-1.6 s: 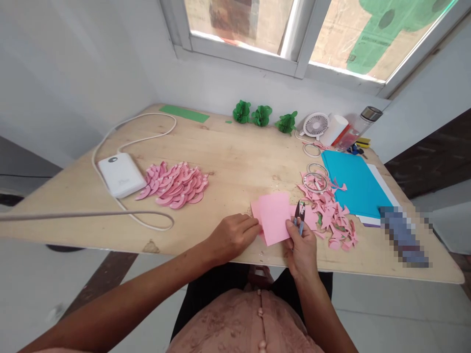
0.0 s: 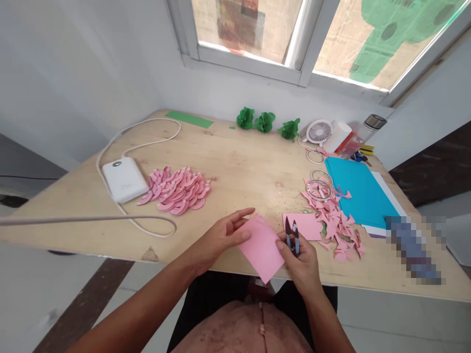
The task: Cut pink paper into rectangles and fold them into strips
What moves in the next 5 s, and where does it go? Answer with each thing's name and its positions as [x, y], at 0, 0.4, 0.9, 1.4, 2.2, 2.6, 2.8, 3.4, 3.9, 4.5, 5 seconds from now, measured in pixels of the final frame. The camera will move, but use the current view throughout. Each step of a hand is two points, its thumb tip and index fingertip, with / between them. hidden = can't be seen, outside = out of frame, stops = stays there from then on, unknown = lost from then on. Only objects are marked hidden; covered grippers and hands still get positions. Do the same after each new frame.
blue-handled thread snips: [292, 236] [292, 231] [284, 236] [280, 241] [273, 241] [275, 239] [277, 239] [275, 239] [276, 235] [286, 233] [281, 237]
stack of pink paper rectangles: [261, 248] [257, 234] [252, 242] [247, 240] [247, 241] [248, 243] [248, 244] [246, 246] [247, 243] [245, 230] [246, 235]
left hand: [252, 232]/[256, 212] [249, 233]/[251, 228] [239, 242]/[243, 231] [233, 241]/[234, 227] [235, 242]/[237, 226] [238, 244]/[240, 218] [241, 244]/[241, 219] [238, 226]/[235, 234] [241, 234]/[235, 214] [242, 221]/[237, 205] [238, 227]/[231, 210]
right hand: [277, 241]/[276, 241] [278, 235]/[278, 228] [270, 241]/[272, 232] [267, 245]/[268, 236] [264, 245]/[264, 237] [264, 243]/[267, 234] [265, 243]/[269, 234] [264, 244]/[269, 233] [265, 239]/[269, 230] [277, 238]/[278, 231] [268, 241]/[272, 233]

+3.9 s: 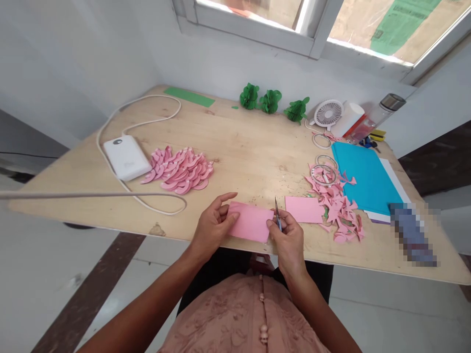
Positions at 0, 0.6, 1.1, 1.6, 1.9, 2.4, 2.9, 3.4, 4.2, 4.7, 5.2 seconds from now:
blue-handled thread snips: [278, 217] [289, 215] [283, 218] [283, 216] [283, 216] [287, 221] [285, 239] [284, 237] [284, 235] [285, 241] [276, 254]
stack of pink paper rectangles: [249, 223] [248, 211] [249, 215] [252, 218] [252, 219] [255, 224] [257, 225] [258, 224] [259, 224] stops
left hand: [244, 213]/[237, 195] [245, 202]/[240, 186] [241, 207]/[234, 191] [250, 238]/[258, 220] [250, 237]/[258, 219] [252, 233]/[257, 223] [253, 232]/[258, 225] [254, 236]/[258, 230] [260, 239]/[256, 233] [258, 235]/[256, 233] [259, 234]/[258, 233]
right hand: [268, 219]/[272, 212] [279, 219]/[281, 213] [271, 221]/[275, 214] [271, 222]/[275, 215] [272, 222]/[274, 215] [279, 225]/[279, 219] [277, 240]/[276, 235] [276, 240]/[273, 235] [275, 239]/[272, 233] [277, 247]/[273, 240] [271, 261]/[264, 254]

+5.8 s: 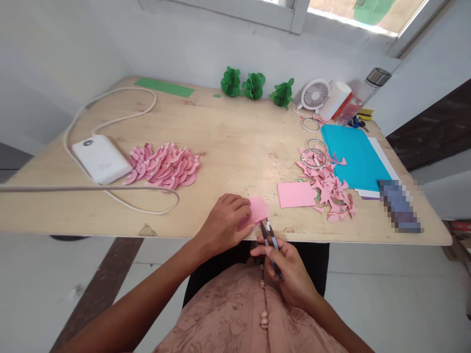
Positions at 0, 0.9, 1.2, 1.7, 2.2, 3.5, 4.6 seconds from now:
blue-handled thread snips: [269, 239] [272, 240] [272, 238] [277, 240] [278, 238] [281, 243] [268, 252]
stack of pink paper rectangles: [254, 211] [254, 211] [255, 211] [257, 213] [256, 224] [255, 229] [239, 230]
left hand: [254, 222]/[251, 221] [252, 222]/[251, 220] [252, 223]/[251, 220] [254, 224]/[253, 217] [259, 216]/[269, 213] [238, 249]/[254, 241] [218, 247]/[228, 242]
right hand: [264, 246]/[258, 242] [267, 243]/[261, 238] [267, 243]/[263, 239] [271, 238]/[267, 234] [273, 238]/[267, 233] [276, 243]/[272, 241] [262, 254]/[258, 250]

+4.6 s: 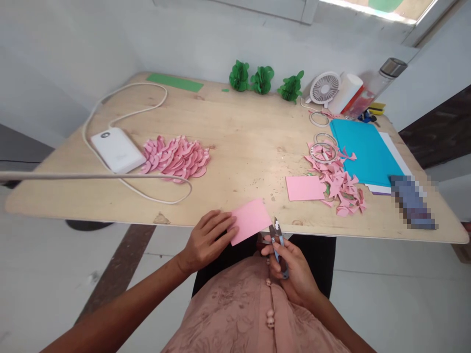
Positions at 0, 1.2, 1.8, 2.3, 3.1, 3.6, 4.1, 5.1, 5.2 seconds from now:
blue-handled thread snips: [277, 242] [274, 243] [273, 242] [271, 241] [271, 242] [270, 240] [270, 235] [274, 241] [273, 240]
stack of pink paper rectangles: [249, 221] [243, 219] [242, 218] [243, 220] [248, 220] [252, 221] [252, 221] [255, 230] [255, 230]
left hand: [228, 236]/[238, 232] [218, 234]/[228, 230] [214, 233]/[228, 229] [214, 234]/[230, 231] [237, 233]/[246, 218] [250, 233]/[259, 213] [247, 232]/[259, 213] [248, 242]/[262, 224] [248, 242]/[262, 224]

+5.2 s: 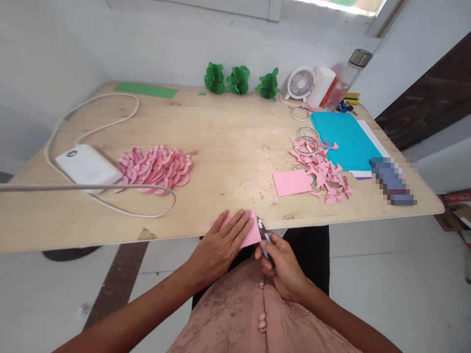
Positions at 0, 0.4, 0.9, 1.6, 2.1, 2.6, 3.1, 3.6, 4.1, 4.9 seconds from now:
blue-handled thread snips: [265, 237] [264, 232] [265, 231] [264, 234] [264, 232] [264, 230] [286, 229] [287, 219] [306, 214] [321, 210]
stack of pink paper rectangles: [247, 230] [247, 230] [248, 231] [246, 235] [246, 235] [246, 236] [246, 237] [249, 226] [223, 164] [228, 163]
left hand: [242, 243]/[254, 223] [241, 243]/[254, 224] [239, 244]/[254, 225] [238, 246]/[255, 227] [239, 246]/[255, 227] [238, 245]/[255, 228] [238, 246]/[256, 229] [237, 235]/[255, 214] [251, 179]/[252, 160] [287, 192]/[296, 163]
right hand: [259, 240]/[261, 244] [260, 237]/[262, 244] [259, 238]/[261, 246] [258, 238]/[260, 255] [259, 235]/[262, 253] [258, 234]/[261, 251] [284, 228]/[282, 235] [284, 225]/[279, 225] [303, 220]/[297, 222] [319, 216]/[312, 214]

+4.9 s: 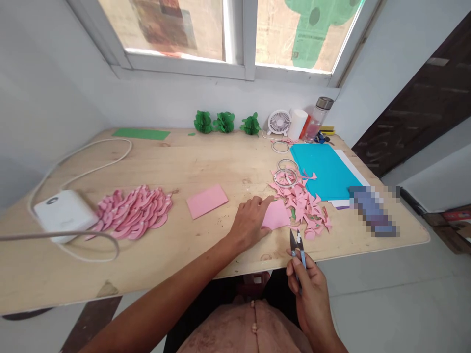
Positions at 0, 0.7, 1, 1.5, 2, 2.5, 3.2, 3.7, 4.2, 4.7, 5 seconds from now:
blue-handled thread snips: [297, 249] [304, 249] [305, 239] [276, 254] [270, 261] [260, 252] [256, 241] [253, 236] [247, 239] [251, 239] [250, 241]
stack of pink paper rectangles: [275, 216] [268, 228] [253, 249] [239, 271] [227, 290] [218, 284] [220, 271] [219, 275] [218, 280] [212, 274] [212, 276]
left hand: [266, 228]/[273, 198] [256, 225]/[258, 197] [240, 248]/[237, 214] [216, 276]/[212, 239] [193, 296]/[196, 256] [179, 286]/[188, 257] [194, 262]/[193, 243] [203, 259]/[207, 256] [203, 255]/[209, 253] [200, 269]/[202, 248] [207, 263]/[214, 239]
right hand: [294, 257]/[290, 253] [299, 256]/[296, 250] [297, 247]/[297, 239] [261, 268]/[269, 255] [256, 277]/[266, 259] [247, 269]/[258, 258] [244, 255]/[254, 248] [243, 252]/[250, 249] [236, 255]/[242, 251] stops

